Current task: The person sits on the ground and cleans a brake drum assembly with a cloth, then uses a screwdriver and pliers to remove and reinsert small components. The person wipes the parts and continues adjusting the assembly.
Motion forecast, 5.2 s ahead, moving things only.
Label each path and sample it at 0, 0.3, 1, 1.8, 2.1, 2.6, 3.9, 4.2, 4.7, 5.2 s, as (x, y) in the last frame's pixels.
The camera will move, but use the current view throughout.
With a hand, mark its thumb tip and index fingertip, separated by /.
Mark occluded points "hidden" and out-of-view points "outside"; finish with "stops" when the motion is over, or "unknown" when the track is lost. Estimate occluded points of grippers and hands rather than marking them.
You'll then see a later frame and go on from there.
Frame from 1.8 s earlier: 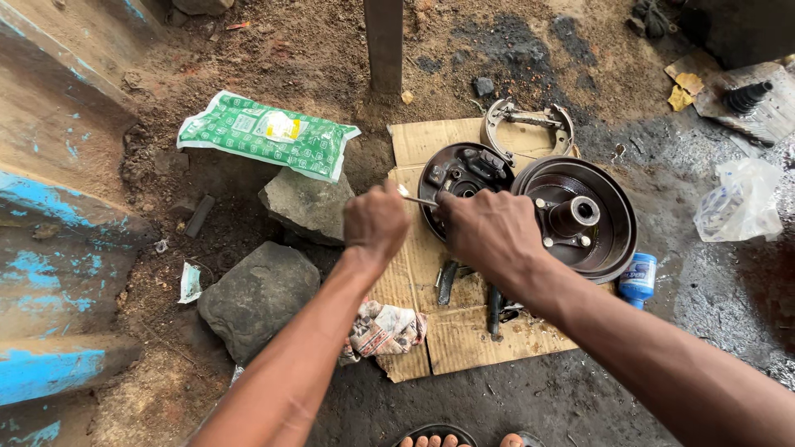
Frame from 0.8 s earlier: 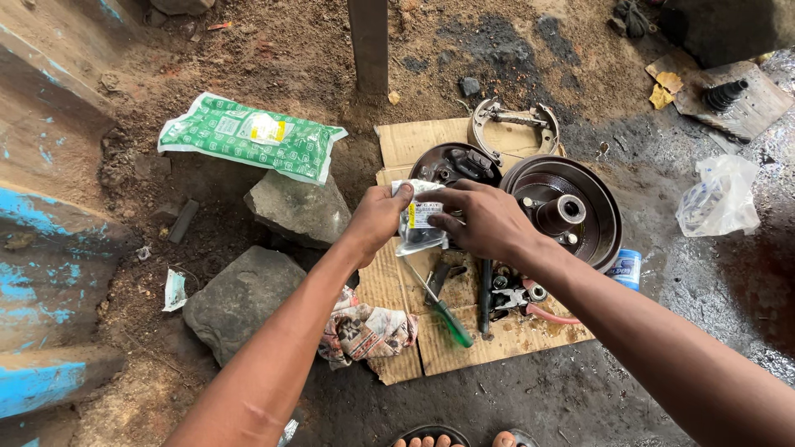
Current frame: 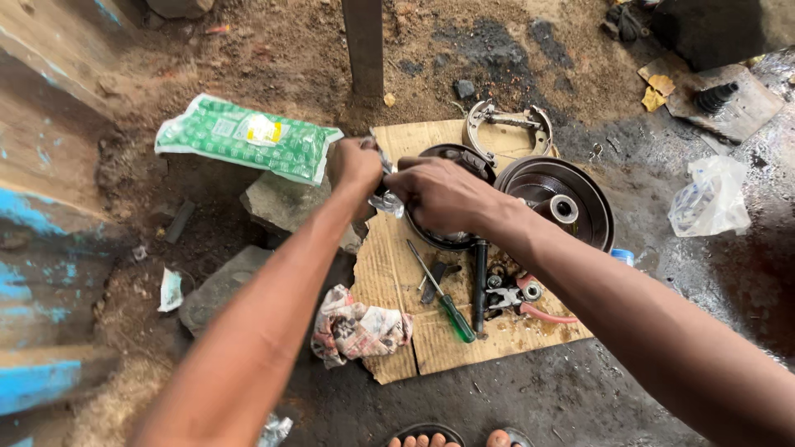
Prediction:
small white foil packet: (388, 192) (433, 182) (602, 172) outside outside outside (673, 180) (629, 173) (519, 196) (488, 217)
left hand: (372, 153)/(381, 159) (416, 142)/(424, 153) (517, 144)/(504, 145) (621, 157)/(628, 123) (631, 169)/(631, 129) (601, 168)/(626, 151) (553, 160)/(537, 137) (520, 153)/(513, 145) (443, 186)/(455, 169) (425, 203)/(431, 185)
right hand: (429, 200)/(418, 199) (420, 168)/(443, 174) (504, 144)/(498, 145) (638, 115)/(610, 115) (645, 115)/(618, 116) (636, 135)/(607, 142) (555, 154)/(552, 164) (533, 150)/(517, 162) (521, 174)/(516, 184) (504, 230)/(493, 246)

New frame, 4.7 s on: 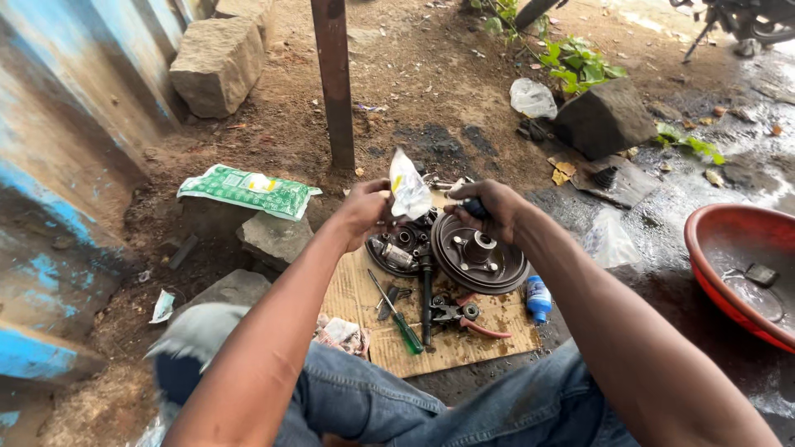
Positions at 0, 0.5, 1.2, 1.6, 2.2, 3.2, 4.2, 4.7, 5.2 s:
small white foil packet: (407, 189) (401, 209) (331, 208) stops
small clear plastic pouch: hidden (433, 244) (402, 252) (400, 257) (364, 285) (396, 282) (387, 295) (348, 292) (350, 283)
left hand: (389, 203)/(401, 189) (374, 220)/(382, 204) (411, 254)/(409, 264) (392, 251)/(392, 254) (352, 266)/(356, 267) (402, 264)/(411, 277) (392, 293)/(390, 297) (354, 280)/(347, 285) (344, 306)/(336, 303)
right hand: (456, 192)/(454, 201) (438, 240)/(430, 255) (420, 249)/(409, 255) (417, 255)/(413, 260) (398, 293)/(398, 290) (418, 258)/(409, 258) (419, 304)/(413, 280) (406, 304)/(396, 287) (358, 311)/(358, 298)

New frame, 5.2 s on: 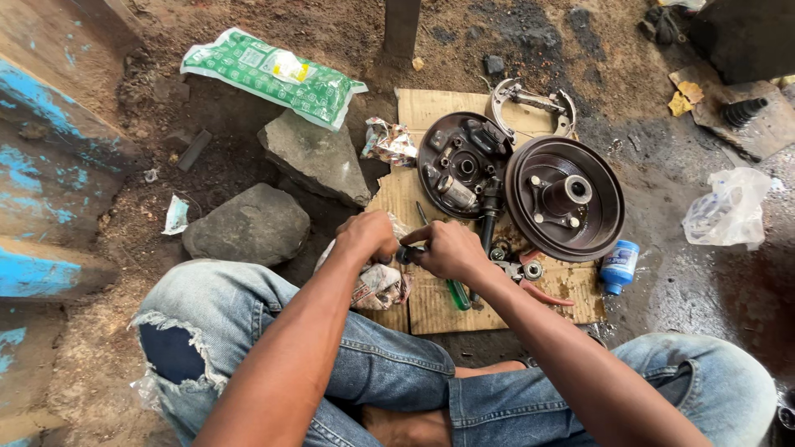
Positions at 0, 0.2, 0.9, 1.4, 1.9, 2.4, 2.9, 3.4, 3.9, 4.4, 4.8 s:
small clear plastic pouch: (397, 228) (397, 226) (402, 223) (405, 227) (408, 230) (411, 234) (408, 225) (407, 227) (415, 226) stops
stained white and red cloth: (376, 283) (376, 283) (376, 283) (376, 283) (376, 283) (376, 283) (376, 283) (376, 283) (373, 291) (487, 215) (581, 199)
black rubber cup: (404, 255) (403, 250) (404, 248) (423, 237) (440, 215) (434, 224) (416, 270) (420, 275) stops
small black rubber seal ring: hidden hidden hidden hidden hidden hidden hidden (393, 246) (410, 246) stops
left hand: (387, 251)/(378, 246) (383, 244)/(378, 247) (386, 252)/(379, 234) (411, 234)/(416, 223) (429, 214)/(427, 210) (403, 222)/(404, 220) (384, 232)/(383, 224) (383, 228)/(381, 220) (375, 266)/(368, 249) (476, 247)/(478, 212) (441, 163)/(418, 187)
right hand: (406, 259)/(406, 245) (418, 253)/(404, 240) (405, 261)/(401, 234) (428, 243)/(423, 238) (445, 222)/(440, 218) (439, 231)/(434, 223) (427, 265)/(430, 261) (423, 249)/(422, 242) (442, 232)/(441, 228) (495, 191)/(477, 175) (602, 181)/(608, 179)

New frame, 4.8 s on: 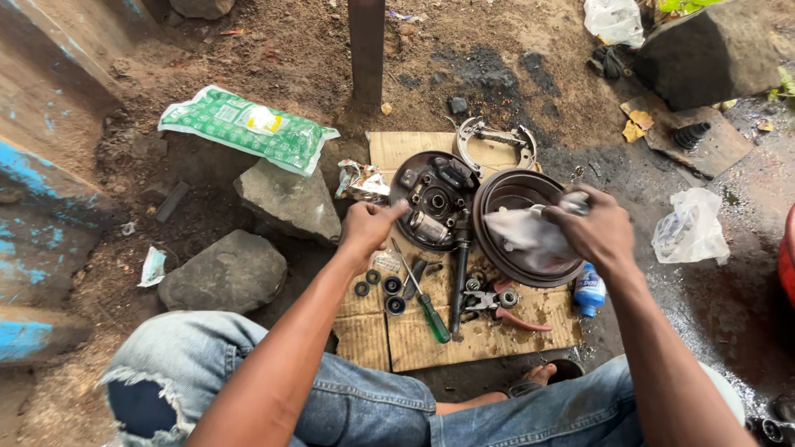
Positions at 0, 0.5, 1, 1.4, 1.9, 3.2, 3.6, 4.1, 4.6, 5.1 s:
stained white and red cloth: (534, 227) (567, 235) (564, 228) (520, 235) (512, 227) (528, 233) (543, 227) (724, 180) (741, 185) (785, 169)
dark brake drum with hub: (530, 227) (532, 227) (516, 227) (475, 236) (463, 236) (504, 259) stops
round brake backing plate: (436, 200) (435, 199) (390, 178) (378, 159) (378, 176) (457, 241) (474, 236) (648, 168) (664, 165) (686, 158)
dark metal axle shaft: (460, 276) (460, 276) (460, 276) (432, 286) (447, 317) stops
left hand: (402, 201)/(382, 226) (400, 195)/(400, 207) (366, 142)/(361, 156) (350, 118)/(341, 135) (353, 128)/(344, 139) (456, 216)/(431, 209) (458, 244)/(427, 216) (602, 177)/(619, 135) (630, 168)/(643, 143) (630, 161)/(640, 149)
right hand: (551, 209)/(556, 207) (557, 213)/(586, 222) (559, 222)/(562, 216) (519, 222)/(521, 211) (505, 203)/(506, 207) (504, 231)/(516, 215) (525, 216)/(526, 213) (715, 180)/(714, 165) (733, 184)/(745, 177) (764, 165)/(775, 165)

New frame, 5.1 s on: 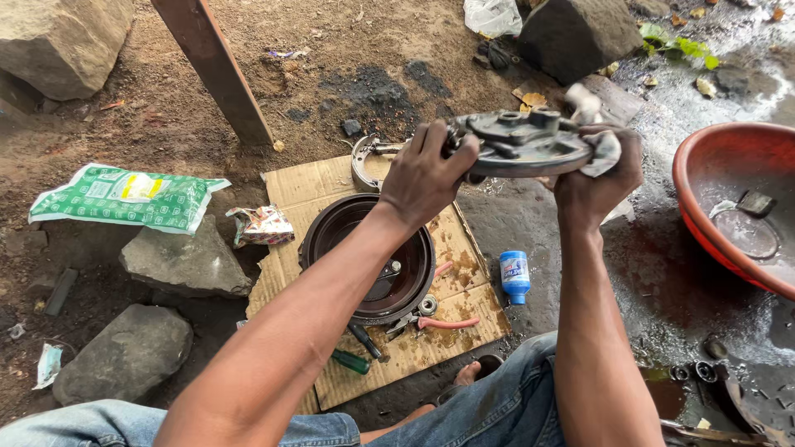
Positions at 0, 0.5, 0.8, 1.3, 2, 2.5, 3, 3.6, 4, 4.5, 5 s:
stained white and red cloth: (595, 139) (450, 203) (406, 228) (314, 295) (314, 317) (342, 313) (350, 305) (365, 240) (357, 236) (365, 254) (339, 264)
round brake backing plate: (524, 144) (374, 223) (332, 256) (323, 264) (323, 265) (330, 263) stops
left hand: (468, 160)/(469, 148) (349, 210)/(340, 179) (305, 250)/(299, 227) (301, 258)/(301, 239) (301, 260)/(294, 237) (309, 252)/(288, 231) (308, 253)/(294, 230) (305, 259)/(292, 240) (310, 259)/(278, 236) (310, 255)/(282, 242) (313, 245)/(283, 238)
right hand: (583, 138)/(589, 137) (434, 197)/(429, 184) (389, 223)/(394, 202) (307, 332)/(295, 308) (330, 352)/(310, 318) (352, 343)/(337, 314) (360, 341)/(336, 313) (359, 275)/(362, 252) (362, 233)/(353, 217) (334, 285)/(351, 287) (316, 271)/(330, 261)

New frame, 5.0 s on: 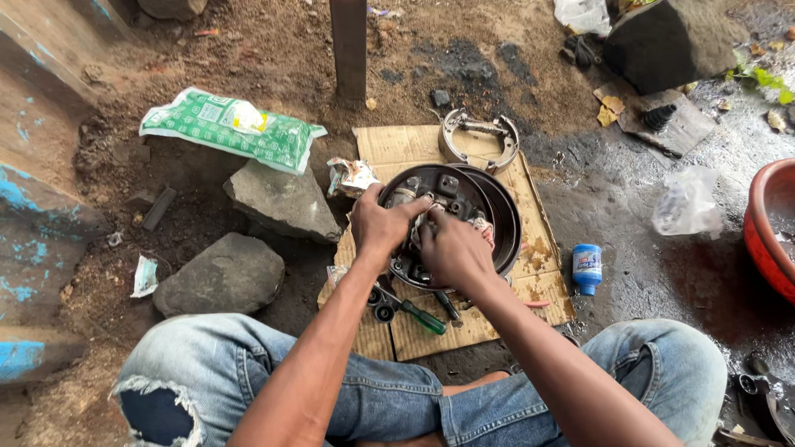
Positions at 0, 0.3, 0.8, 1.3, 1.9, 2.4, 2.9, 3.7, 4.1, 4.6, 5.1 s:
stained white and red cloth: (445, 223) (441, 231) (427, 239) (432, 232) (434, 247) (471, 221) (454, 224) (485, 214) (481, 188) (544, 231) (524, 250)
left hand: (425, 200)/(387, 189) (421, 205)/(387, 197) (426, 200)/(375, 187) (421, 196)/(387, 188) (418, 197)/(389, 190) (412, 193)/(390, 190) (422, 203)/(410, 200) (430, 208)/(401, 184) (431, 229)/(381, 193) (412, 224)/(398, 167) (427, 224)/(437, 171)
right hand: (425, 226)/(432, 219) (440, 262)/(434, 244) (425, 276)/(416, 231) (427, 230)/(436, 218) (390, 276)/(400, 254) (479, 203)/(476, 187) (418, 204)/(413, 203) (494, 193)/(491, 196) (513, 147)/(501, 136) (603, 203)/(583, 192) (526, 259)/(522, 205)

